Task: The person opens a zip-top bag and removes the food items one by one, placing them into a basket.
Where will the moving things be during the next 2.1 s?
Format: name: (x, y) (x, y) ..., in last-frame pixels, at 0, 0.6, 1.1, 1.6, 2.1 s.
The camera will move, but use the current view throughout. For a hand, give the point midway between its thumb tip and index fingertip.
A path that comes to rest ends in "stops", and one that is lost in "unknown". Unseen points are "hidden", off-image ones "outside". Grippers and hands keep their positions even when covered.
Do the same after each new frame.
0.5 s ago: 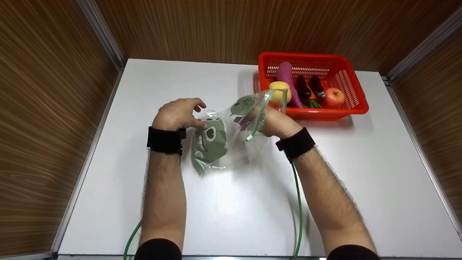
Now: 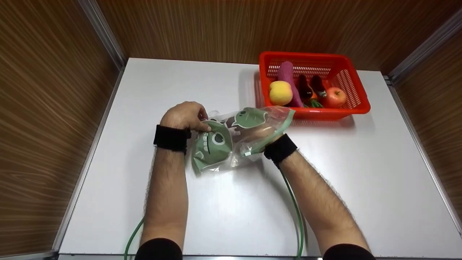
clear zip-top bag with green cartoon print: (235, 139) (235, 140) (231, 133) (222, 118) hidden
red bell pepper: hidden hidden (231, 122) (247, 110) hidden
left hand: (212, 124) (214, 124) (209, 114) (195, 101) unknown
right hand: (237, 121) (230, 127) (231, 127) (246, 110) unknown

